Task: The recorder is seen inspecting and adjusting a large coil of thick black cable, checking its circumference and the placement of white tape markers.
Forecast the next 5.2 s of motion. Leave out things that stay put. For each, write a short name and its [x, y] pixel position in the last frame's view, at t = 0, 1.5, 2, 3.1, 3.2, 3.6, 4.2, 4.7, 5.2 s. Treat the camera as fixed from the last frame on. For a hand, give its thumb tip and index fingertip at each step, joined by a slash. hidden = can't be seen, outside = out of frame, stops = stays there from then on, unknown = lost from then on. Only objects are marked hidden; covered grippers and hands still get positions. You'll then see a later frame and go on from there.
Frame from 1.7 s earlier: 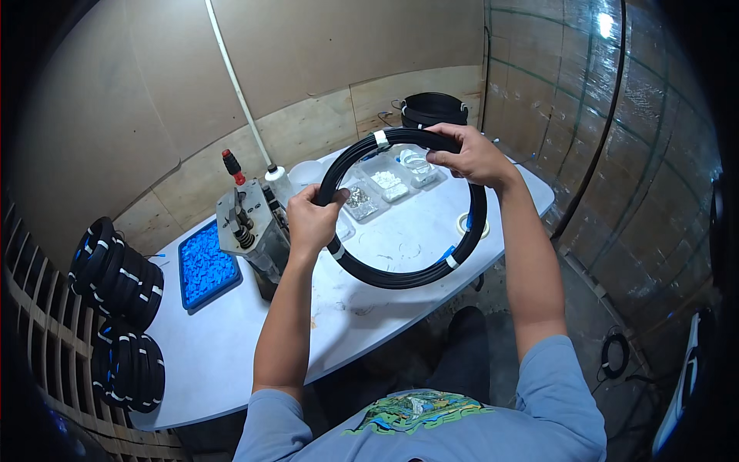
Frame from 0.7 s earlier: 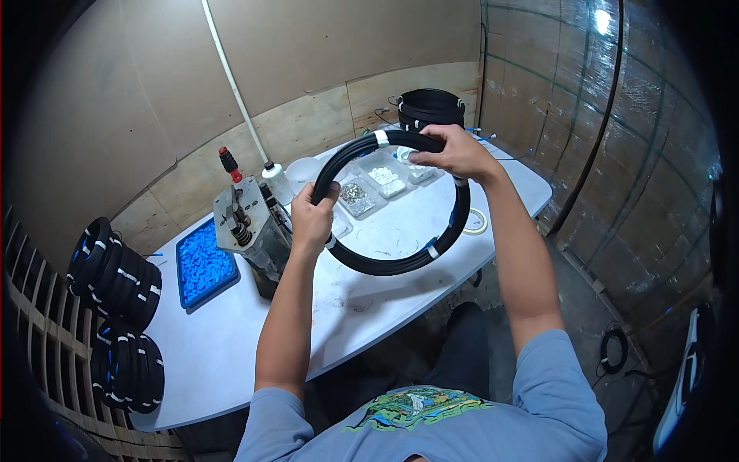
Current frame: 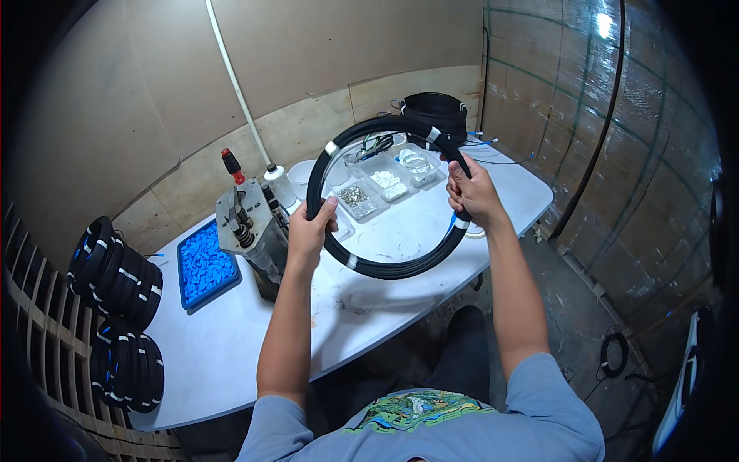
black cable coil with white tape: [389, 196] [388, 211] [387, 195] [383, 183] [383, 176] [387, 170] [390, 189] [389, 189] [388, 175]
left hand: [333, 197]/[331, 206] [308, 195]/[324, 195] [335, 204]/[336, 217] [329, 214]/[331, 210] [339, 224]/[343, 217] [346, 215]/[333, 200] [342, 208]/[325, 191] [325, 189]/[327, 194] [348, 219]/[348, 222]
right hand: [451, 161]/[441, 164] [472, 173]/[450, 162] [460, 179]/[450, 189] [444, 183]/[448, 183] [442, 186]/[446, 185] [452, 202]/[449, 199] [458, 187]/[454, 184] [458, 190]/[454, 184] [441, 213]/[445, 208]

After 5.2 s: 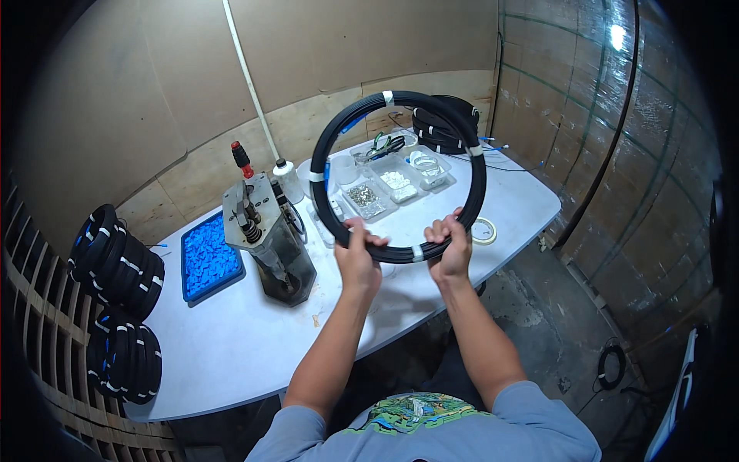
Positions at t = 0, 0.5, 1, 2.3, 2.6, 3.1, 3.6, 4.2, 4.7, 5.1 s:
black cable coil with white tape: [398, 177] [389, 210] [391, 219] [391, 198] [389, 205] [394, 196] [387, 201] [388, 202] [390, 206] [396, 232]
left hand: [356, 220]/[356, 222] [329, 197]/[323, 211] [315, 202]/[319, 184] [334, 204]/[332, 213] [322, 207]/[315, 188] [328, 208]/[329, 223] [322, 200]/[326, 211] [323, 203]/[324, 215] [326, 208]/[327, 219] [347, 206]/[340, 211]
right hand: [450, 217]/[454, 212] [463, 189]/[451, 188] [468, 188]/[462, 180] [461, 179]/[451, 183] [465, 182]/[457, 169] [464, 188]/[454, 192] [462, 186]/[447, 192] [466, 182]/[448, 187] [461, 182]/[446, 186] [446, 173]/[438, 185]

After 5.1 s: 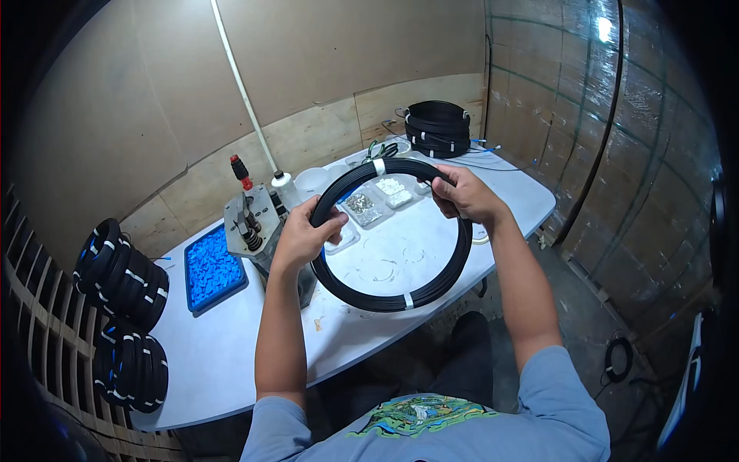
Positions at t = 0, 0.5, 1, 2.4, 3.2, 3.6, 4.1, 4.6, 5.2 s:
black cable coil with white tape: [390, 234] [388, 204] [382, 204] [400, 235] [386, 208] [389, 213] [384, 194] [395, 206] [389, 206]
left hand: [343, 212]/[336, 217] [320, 199]/[319, 212] [317, 203]/[318, 218] [351, 213]/[346, 216] [317, 200]/[326, 208] [316, 212]/[320, 200] [300, 208]/[326, 221] [332, 208]/[338, 219] [333, 208]/[332, 219]
right hand: [434, 176]/[429, 188] [448, 151]/[436, 151] [463, 178]/[447, 171] [424, 192]/[415, 166] [455, 181]/[446, 184] [460, 191]/[455, 183] [466, 198]/[449, 192] [464, 191]/[454, 198] [458, 193]/[449, 196]

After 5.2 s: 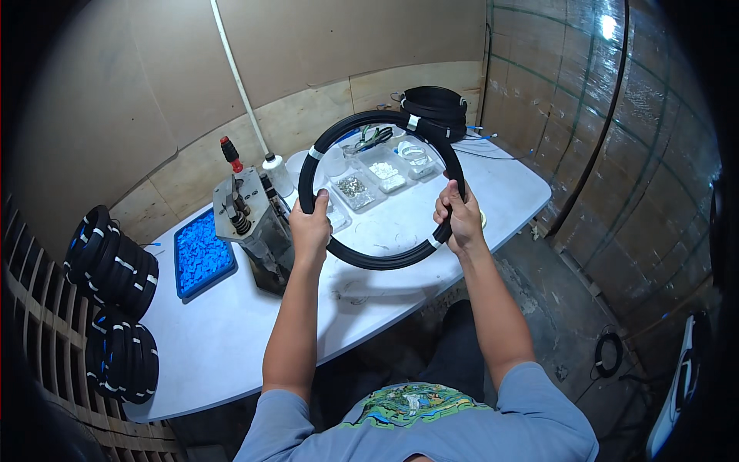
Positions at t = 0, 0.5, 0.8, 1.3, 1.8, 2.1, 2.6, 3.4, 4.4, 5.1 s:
black cable coil with white tape: [382, 189] [382, 192] [384, 193] [385, 189] [391, 196] [399, 191] [388, 174] [395, 208] [384, 177] [386, 193]
left hand: [324, 190]/[323, 202] [326, 192]/[325, 202] [325, 195]/[325, 203] [325, 193]/[325, 200] [341, 177]/[333, 181] [338, 176]/[335, 184] [317, 170]/[316, 183] [350, 201]/[337, 199] [319, 182]/[315, 199] [324, 185]/[327, 194]
right hand: [454, 178]/[444, 180] [455, 182]/[442, 179] [450, 180]/[442, 181] [450, 179]/[445, 182] [445, 157]/[438, 152] [432, 136]/[430, 129] [454, 166]/[455, 162] [432, 174]/[429, 154] [459, 169]/[444, 179] [456, 172]/[447, 175]

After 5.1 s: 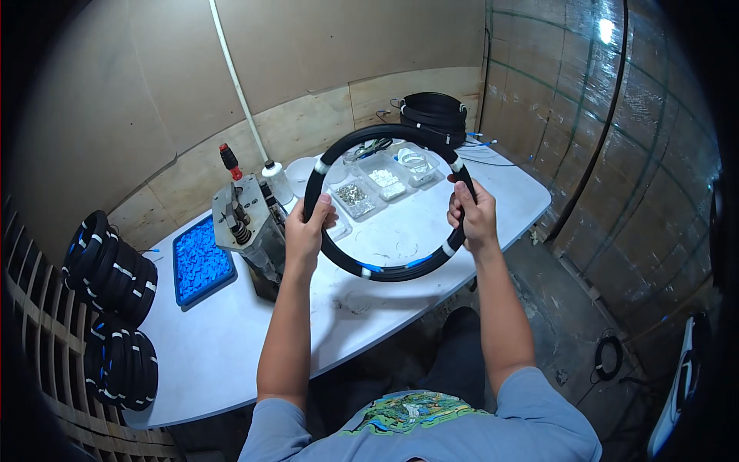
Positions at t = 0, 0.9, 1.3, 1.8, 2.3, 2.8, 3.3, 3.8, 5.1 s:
left hand: [327, 194]/[329, 203] [315, 196]/[315, 211] [326, 192]/[326, 207] [302, 190]/[315, 184] [327, 210]/[324, 227] [289, 190]/[321, 195] [298, 193]/[323, 199] [295, 203]/[322, 199] [329, 202]/[326, 202]
right hand: [459, 181]/[450, 184] [460, 182]/[442, 181] [472, 181]/[451, 181] [486, 177]/[456, 178] [453, 200]/[457, 215] [463, 181]/[451, 186] [457, 179]/[445, 180] [457, 179]/[453, 183] [477, 191]/[455, 183]

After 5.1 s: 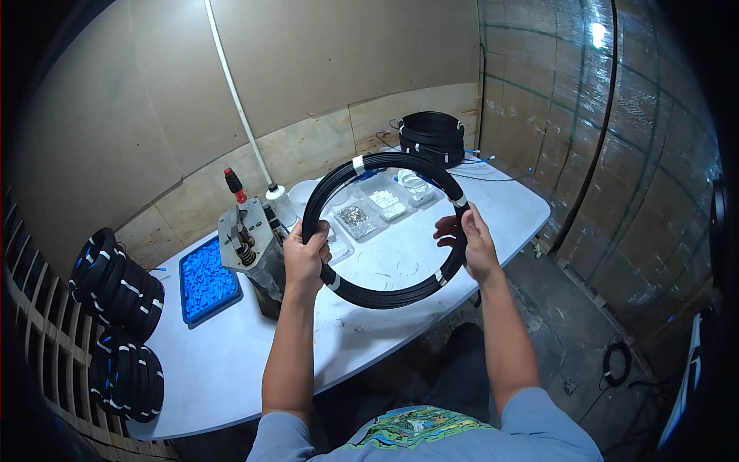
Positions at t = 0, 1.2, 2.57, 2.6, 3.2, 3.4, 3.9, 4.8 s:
black cable coil with white tape: [386, 230] [391, 224] [406, 231] [409, 234] [384, 214] [383, 220] [386, 221] [400, 244]
left hand: [328, 225]/[326, 226] [334, 229]/[333, 231] [350, 219]/[343, 218] [353, 216]/[347, 217] [310, 213]/[324, 224] [308, 219]/[325, 228] [317, 217]/[330, 227] [351, 235]/[347, 220]
right hand: [470, 210]/[450, 202] [465, 212]/[458, 215] [454, 182]/[445, 168] [450, 180]/[441, 166] [464, 192]/[448, 186] [457, 203]/[448, 193] [460, 208]/[463, 191] [433, 198]/[424, 169]

